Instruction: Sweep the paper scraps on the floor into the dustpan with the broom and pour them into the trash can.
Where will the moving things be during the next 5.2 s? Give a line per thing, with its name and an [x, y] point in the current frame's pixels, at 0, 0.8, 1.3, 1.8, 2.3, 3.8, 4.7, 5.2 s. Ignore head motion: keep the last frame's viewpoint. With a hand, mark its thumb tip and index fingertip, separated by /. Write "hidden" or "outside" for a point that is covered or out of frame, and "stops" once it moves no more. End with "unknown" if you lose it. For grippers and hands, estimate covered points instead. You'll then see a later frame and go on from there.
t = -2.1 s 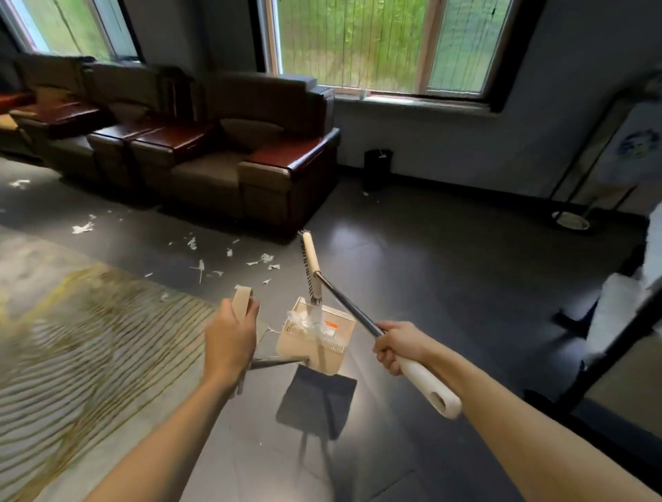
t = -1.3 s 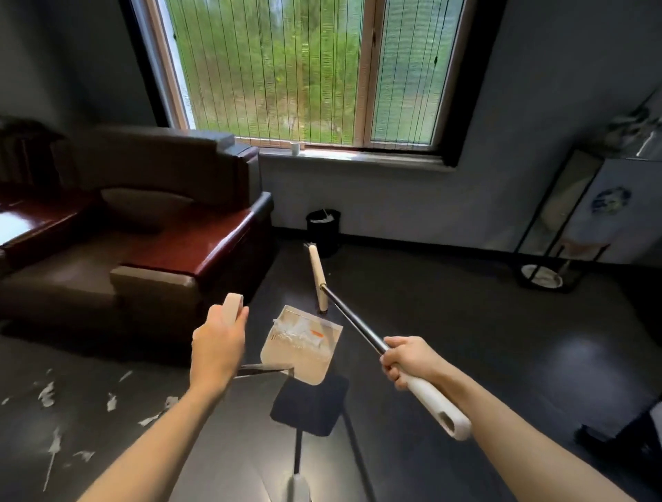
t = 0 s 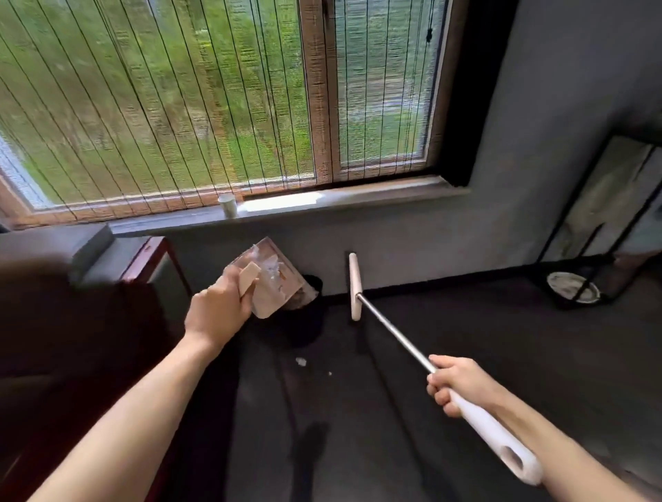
broom with metal pole and white grip: [398, 336] [382, 273] [380, 279] [373, 300] [373, 292] [371, 304] [366, 319] [370, 338]
beige long-handled dustpan: [271, 277] [294, 250] [286, 241] [305, 251] [294, 242] [307, 234] [266, 262] [309, 362]
pile of white paper scraps: [271, 269] [304, 254] [297, 252] [312, 264] [321, 266] [321, 346] stops
left hand: [248, 290]/[231, 287] [286, 302]/[292, 288] [290, 273]/[286, 278] [320, 312]/[313, 317] [294, 271]/[294, 263] [278, 237]/[284, 226] [236, 235]/[216, 224] [228, 319]/[208, 326]
right hand: [429, 384]/[425, 356] [393, 303]/[392, 296] [391, 305]/[396, 293] [388, 329]/[389, 317] [386, 319]/[384, 308] [379, 334]/[377, 325] [377, 346]/[374, 337] [387, 359]/[384, 351]

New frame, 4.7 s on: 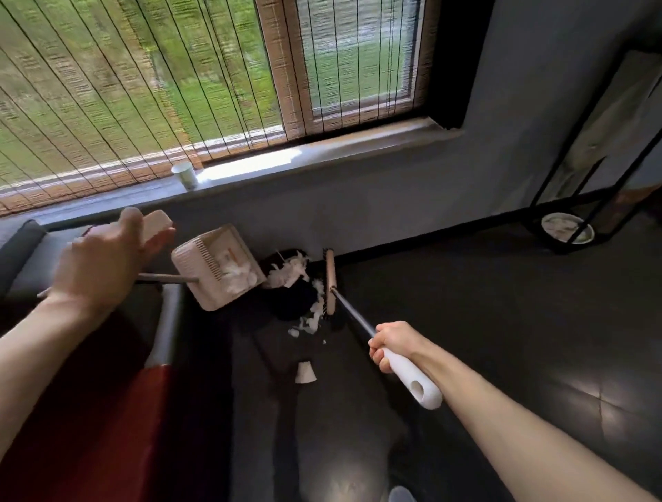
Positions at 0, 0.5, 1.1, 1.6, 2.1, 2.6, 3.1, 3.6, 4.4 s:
broom with metal pole and white grip: [356, 316] [363, 336] [350, 362] [319, 383] [360, 301] [352, 235] [359, 249] [379, 265] [357, 283]
beige long-handled dustpan: [217, 268] [291, 384] [276, 420] [270, 394] [294, 347] [325, 290] [325, 286] [323, 304] [324, 309]
left hand: [168, 239]/[133, 228] [176, 351]/[152, 363] [202, 384]/[191, 409] [212, 346]/[204, 366] [241, 319]/[238, 339] [278, 284]/[279, 301] [277, 287]/[275, 301] [284, 298]/[279, 313] [278, 309]/[276, 326]
right hand: [372, 348]/[367, 338] [385, 358]/[380, 352] [376, 389]/[366, 382] [356, 392]/[343, 394] [392, 313]/[385, 310] [367, 241]/[365, 242] [377, 255]/[378, 253] [406, 266]/[393, 267] [379, 294]/[375, 293]

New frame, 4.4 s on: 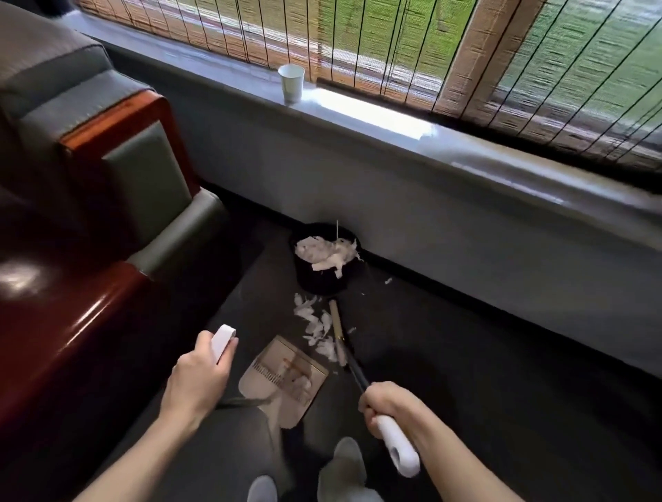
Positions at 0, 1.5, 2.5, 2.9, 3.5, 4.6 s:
broom with metal pole and white grip: [356, 371] [368, 400] [317, 414] [323, 439] [306, 451] [433, 319]
beige long-handled dustpan: [283, 381] [249, 442] [246, 408] [203, 456] [212, 443] [366, 337]
pile of white paper scraps: [318, 329] [297, 364] [256, 397] [220, 438] [234, 431] [372, 335]
left hand: [231, 339]/[213, 359] [198, 393]/[179, 417] [199, 326]/[182, 345] [175, 382]/[154, 396] [200, 360]/[182, 369] [334, 287]/[319, 304]
right hand: [368, 412]/[364, 407] [393, 444]/[380, 423] [359, 464]/[338, 429] [343, 501]/[345, 451] outside/[326, 471] [444, 345]/[446, 327]

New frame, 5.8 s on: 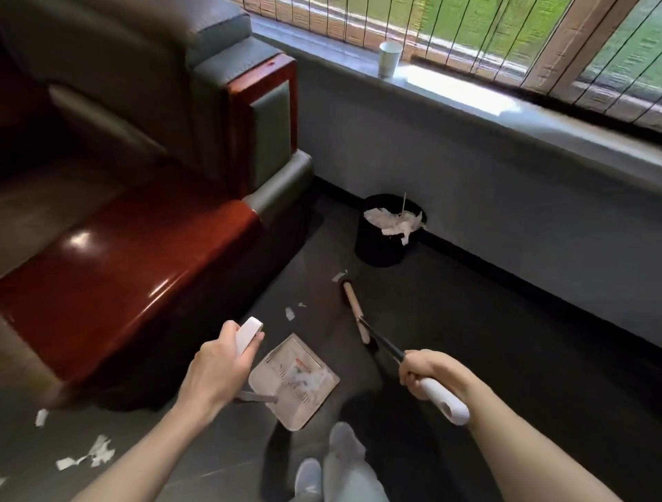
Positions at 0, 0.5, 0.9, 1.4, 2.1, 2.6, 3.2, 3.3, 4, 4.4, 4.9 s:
broom with metal pole and white grip: [386, 344] [377, 285] [313, 309] [278, 346] [271, 346] [329, 338] [498, 296] [530, 297] [549, 316] [504, 279] [524, 269]
beige long-handled dustpan: [294, 381] [251, 359] [228, 330] [201, 345] [219, 327] [242, 299] [313, 257] [327, 239] [420, 159] [436, 168] [449, 137]
pile of white paper scraps: [305, 380] [262, 361] [250, 336] [235, 343] [243, 329] [276, 303] [336, 254] [344, 238] [407, 199] [416, 199] [410, 200]
left hand: [258, 330]/[236, 350] [184, 318]/[164, 334] [182, 281]/[181, 270] [177, 285]/[185, 270] [215, 270]/[218, 257] [222, 243]/[227, 226] [262, 135]/[261, 108] [277, 114]/[276, 80] [368, 238]/[398, 246] [394, 240]/[397, 243] [428, 140]/[461, 159]
right hand: [406, 381]/[403, 374] [396, 315]/[389, 316] [336, 342]/[330, 318] [294, 392]/[295, 358] [277, 388]/[286, 371] [353, 389]/[348, 362] [527, 338]/[563, 354] [563, 341]/[611, 364] [567, 384]/[575, 374] [515, 327]/[513, 304] [541, 319]/[543, 298]

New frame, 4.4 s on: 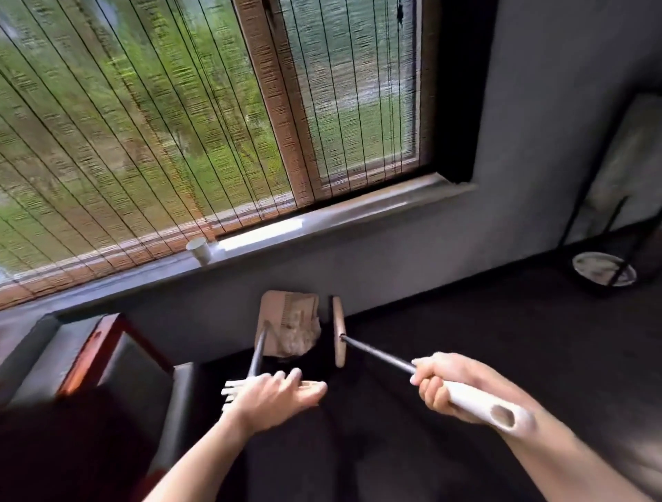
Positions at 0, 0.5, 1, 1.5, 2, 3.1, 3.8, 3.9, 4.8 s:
broom with metal pole and white grip: [385, 357] [385, 348] [394, 372] [387, 365] [396, 383] [382, 392] [400, 396] [401, 396] [410, 419]
beige long-handled dustpan: [287, 323] [274, 314] [282, 324] [273, 302] [288, 329] [259, 311] [272, 316] [265, 328] [287, 338]
left hand: [303, 397]/[308, 393] [264, 324]/[292, 322] [281, 357]/[310, 360] [256, 330]/[284, 332] [331, 450]/[331, 423] [299, 435]/[271, 415] [277, 418]/[238, 424] [272, 433]/[230, 439] [321, 421]/[284, 416]
right hand: [417, 385]/[405, 365] [419, 372]/[409, 354] [433, 396]/[418, 382] [425, 389]/[412, 376] [429, 404]/[418, 393] [415, 410]/[419, 409] [432, 419]/[419, 407] [432, 418]/[426, 411] [444, 453]/[425, 433]

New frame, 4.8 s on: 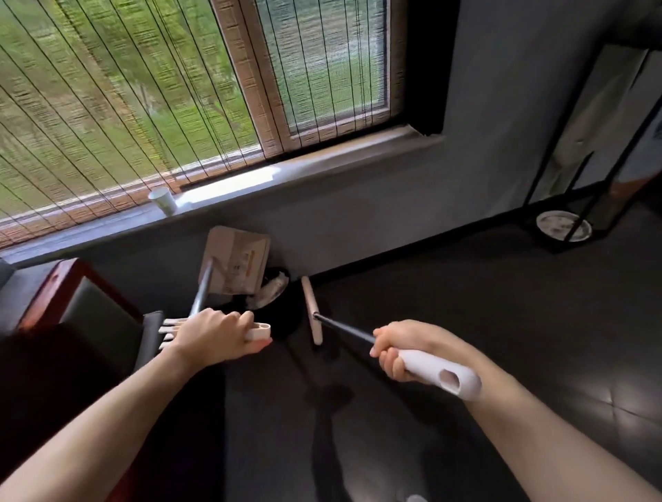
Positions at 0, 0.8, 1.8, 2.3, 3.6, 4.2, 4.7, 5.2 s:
broom with metal pole and white grip: [350, 330] [361, 336] [368, 338] [352, 339] hidden hidden hidden hidden
beige long-handled dustpan: [235, 261] [256, 265] [264, 255] [246, 351] hidden hidden hidden hidden
left hand: [268, 334]/[234, 333] [267, 349]/[239, 345] [271, 350]/[239, 344] [194, 332]/[162, 355] unknown
right hand: [376, 354]/[365, 343] [382, 374]/[376, 344] [385, 382]/[383, 346] [377, 386]/[375, 346] unknown

